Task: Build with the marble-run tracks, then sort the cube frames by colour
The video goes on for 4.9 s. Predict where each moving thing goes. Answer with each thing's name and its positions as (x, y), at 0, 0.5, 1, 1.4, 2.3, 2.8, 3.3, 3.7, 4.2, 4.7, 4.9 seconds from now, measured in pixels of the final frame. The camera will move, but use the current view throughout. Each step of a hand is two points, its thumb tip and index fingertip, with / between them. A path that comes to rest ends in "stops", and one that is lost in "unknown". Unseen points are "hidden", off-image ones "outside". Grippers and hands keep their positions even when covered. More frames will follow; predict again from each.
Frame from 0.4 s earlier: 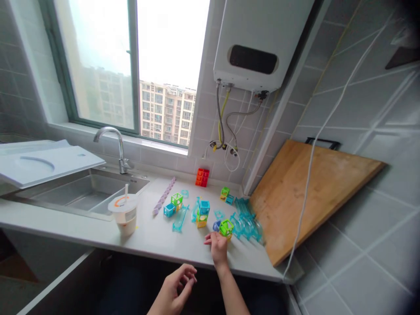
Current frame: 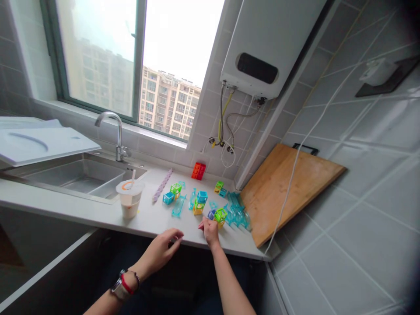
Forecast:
green cube frame: (176, 188) (176, 188) (173, 187) (172, 190) (172, 187) (176, 222) (176, 221) (176, 222) (204, 229) (208, 224) (209, 224)
left hand: (181, 240)/(184, 239) (176, 195)/(173, 184) (176, 192)/(171, 184) (176, 195)/(169, 189) (181, 193)/(174, 188) (173, 222)/(184, 223) (182, 229)/(176, 222) (179, 228)/(174, 221) (206, 237)/(200, 234) (212, 232)/(206, 230) (212, 233)/(206, 231)
right hand: (204, 216)/(199, 229) (204, 216)/(199, 228) (205, 216)/(199, 228) (204, 216)/(199, 229) (204, 216)/(198, 229) (204, 217)/(198, 229) (209, 220)/(203, 232) (220, 219)/(230, 214) (216, 221)/(221, 216) (216, 221)/(220, 217) (219, 220)/(221, 217)

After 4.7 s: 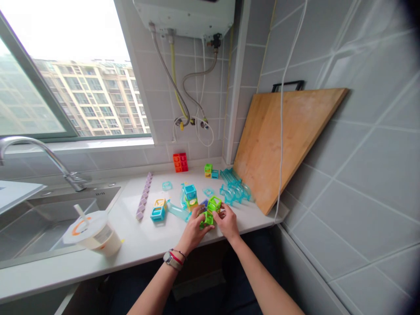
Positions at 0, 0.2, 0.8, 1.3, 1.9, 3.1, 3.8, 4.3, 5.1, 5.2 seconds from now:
green cube frame: (207, 219) (208, 218) (203, 216) (196, 214) (196, 214) (199, 219) (199, 218) (198, 219) (202, 222) (203, 225)
green cube frame: (215, 205) (217, 203) (224, 200) (224, 202) (214, 210) (211, 217) (211, 217) (211, 218) (215, 217) (215, 219)
left hand: (214, 226)/(207, 226) (214, 226)/(206, 227) (207, 219)/(206, 209) (194, 214)/(199, 210) (197, 215)/(199, 211) (200, 215)/(194, 220) (200, 216)/(193, 219) (200, 217)/(192, 220) (204, 219)/(202, 214) (207, 222)/(207, 216)
right hand: (214, 212)/(217, 204) (217, 210)/(218, 204) (223, 207)/(225, 202) (227, 207)/(224, 205) (218, 214)/(214, 212) (212, 227)/(211, 212) stops

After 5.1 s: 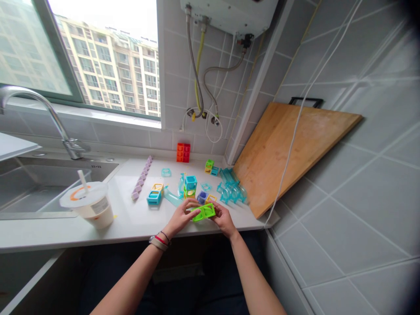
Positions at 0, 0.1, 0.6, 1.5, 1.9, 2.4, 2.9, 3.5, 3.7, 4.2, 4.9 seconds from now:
left hand: (200, 211)/(198, 206) (203, 214)/(203, 209) (199, 213)/(198, 204) (200, 213)/(200, 208) (194, 206)/(195, 209) (199, 212)/(199, 211) (188, 205)/(190, 206) (163, 226)/(177, 219) (163, 227)/(177, 216) (176, 234)/(184, 215) (184, 234)/(179, 220)

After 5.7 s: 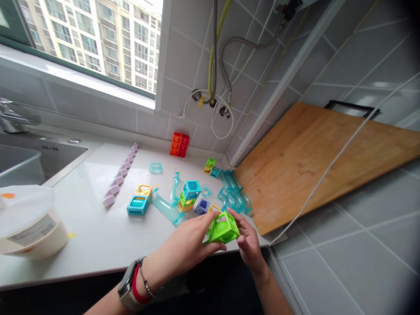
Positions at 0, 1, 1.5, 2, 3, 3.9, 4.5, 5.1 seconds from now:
green cube frame: (215, 233) (192, 237) (193, 236) (192, 237) (186, 232) stops
green cube frame: (226, 227) (201, 228) (201, 227) (201, 228) (187, 215) stops
green cube frame: (210, 164) (212, 165) (212, 168) (213, 167) (207, 227) (206, 230) (202, 232) (202, 233)
left hand: (222, 250)/(223, 217) (202, 242)/(198, 225) (202, 240)/(198, 226) (201, 241)/(197, 226) (190, 222)/(192, 209) (193, 221)/(191, 211) (195, 224)/(192, 214) (194, 223)/(192, 214)
right hand: (241, 237)/(228, 212) (213, 171)/(215, 163) (216, 169)/(215, 169) (213, 166)/(215, 164) (210, 225)/(205, 222) (209, 238)/(215, 237) (206, 242)/(210, 225) (205, 241)/(204, 224)

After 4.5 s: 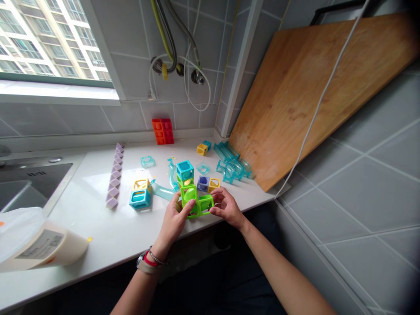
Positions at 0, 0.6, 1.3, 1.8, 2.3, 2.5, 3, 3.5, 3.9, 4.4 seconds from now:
green cube frame: (192, 208) (191, 209) (193, 208) (192, 210) (193, 206) (193, 204) (194, 200) (195, 198) (189, 202) (181, 199)
green cube frame: (189, 194) (189, 194) (192, 195) (200, 206) (233, 232) (212, 217) (203, 194) (203, 193) (200, 196) (193, 196)
turquoise cube frame: (185, 171) (185, 171) (185, 171) (185, 171) (185, 171) (185, 171) (187, 173) (197, 158) (193, 161) (192, 170)
left hand: (195, 200)/(191, 193) (193, 199)/(191, 193) (198, 205)/(192, 193) (204, 216)/(197, 198) (226, 240)/(228, 228) (207, 221)/(205, 216) (202, 207)/(202, 193) (199, 204)/(203, 191) (192, 207)/(200, 189) (191, 206)/(192, 187)
right hand: (210, 212)/(212, 197) (209, 211)/(205, 198) (205, 221)/(204, 192) (203, 216)/(206, 191) (201, 188)/(201, 175) (189, 183)/(187, 158) (188, 181)/(186, 165) (200, 158)/(199, 154) (194, 166)/(196, 156) (196, 174)/(191, 163)

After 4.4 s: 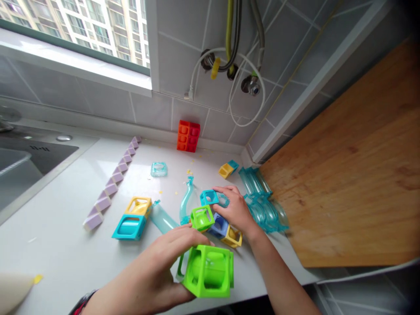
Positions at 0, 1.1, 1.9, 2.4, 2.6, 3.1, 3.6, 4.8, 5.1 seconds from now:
green cube frame: (188, 270) (171, 209) (177, 209) (180, 212) (179, 211) (176, 218) (170, 216) (183, 217) (188, 219)
green cube frame: (210, 271) (162, 194) (161, 197) (162, 199) (161, 199) (164, 201) (156, 201) (167, 200) (175, 202)
green cube frame: hidden (187, 197) (194, 202) (195, 202) (193, 201) (194, 202) (189, 200) (203, 202) (208, 208)
green cube frame: (202, 218) (202, 218) (201, 218) (210, 214) (220, 209) (227, 212) (232, 211) (239, 189) (241, 186)
yellow cube frame: (193, 228) (193, 228) (193, 228) (193, 227) (193, 224) (183, 240) stops
left hand: (201, 289)/(212, 252) (158, 196)/(176, 193) (168, 198)/(178, 193) (171, 202)/(178, 194) (171, 201)/(176, 195) (183, 208)/(175, 194) (174, 205)/(169, 202) (193, 232)/(178, 200) (193, 229)/(182, 209)
right hand: (214, 205)/(212, 188) (203, 232)/(202, 210) (203, 231)/(203, 211) (208, 222)/(215, 211) (217, 216)/(224, 206) (227, 218)/(217, 205) (232, 215)/(224, 207) (253, 186)/(240, 185) (256, 187)/(246, 189)

